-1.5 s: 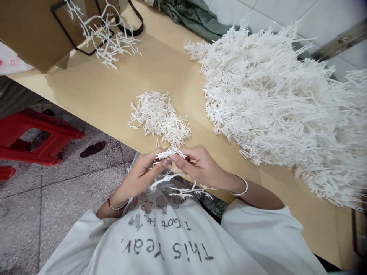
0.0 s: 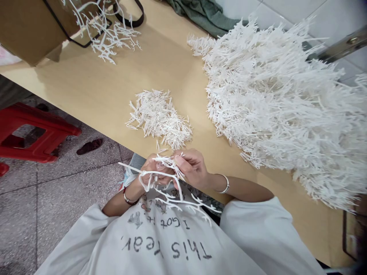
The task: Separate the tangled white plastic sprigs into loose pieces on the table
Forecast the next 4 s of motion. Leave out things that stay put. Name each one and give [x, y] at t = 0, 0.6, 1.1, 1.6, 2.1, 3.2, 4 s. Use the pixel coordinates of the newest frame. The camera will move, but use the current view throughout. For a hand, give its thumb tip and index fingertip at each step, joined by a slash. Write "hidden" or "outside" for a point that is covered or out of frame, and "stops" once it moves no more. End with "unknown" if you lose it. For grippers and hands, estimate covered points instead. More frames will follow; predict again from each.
white plastic branched stem: [171, 187] [172, 164] [170, 161] [170, 162] [169, 169] [158, 189] [165, 168]
small pile of loose white plastic pieces: [159, 118] [159, 118] [159, 118] [159, 118] [159, 118] [153, 115] [151, 109]
right hand: [175, 159]/[178, 175] [175, 133]/[177, 148] [174, 127]/[180, 126] [177, 150]/[174, 143] [176, 152]/[178, 154] [155, 151]/[150, 123] [171, 113]/[179, 95]

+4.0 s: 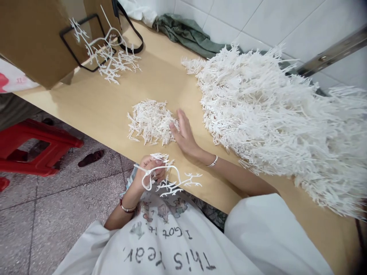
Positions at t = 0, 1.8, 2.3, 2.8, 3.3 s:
white plastic branched stem: [166, 177] [129, 172] [140, 150] [142, 141] hidden
left hand: [164, 160]/[155, 172] [126, 141]/[132, 161] [130, 141]/[138, 142] [134, 137]/[146, 124] unknown
right hand: [171, 126]/[177, 109] [194, 118]/[209, 141] [166, 124]/[168, 120] [168, 123]/[167, 114] [182, 141]/[183, 128]

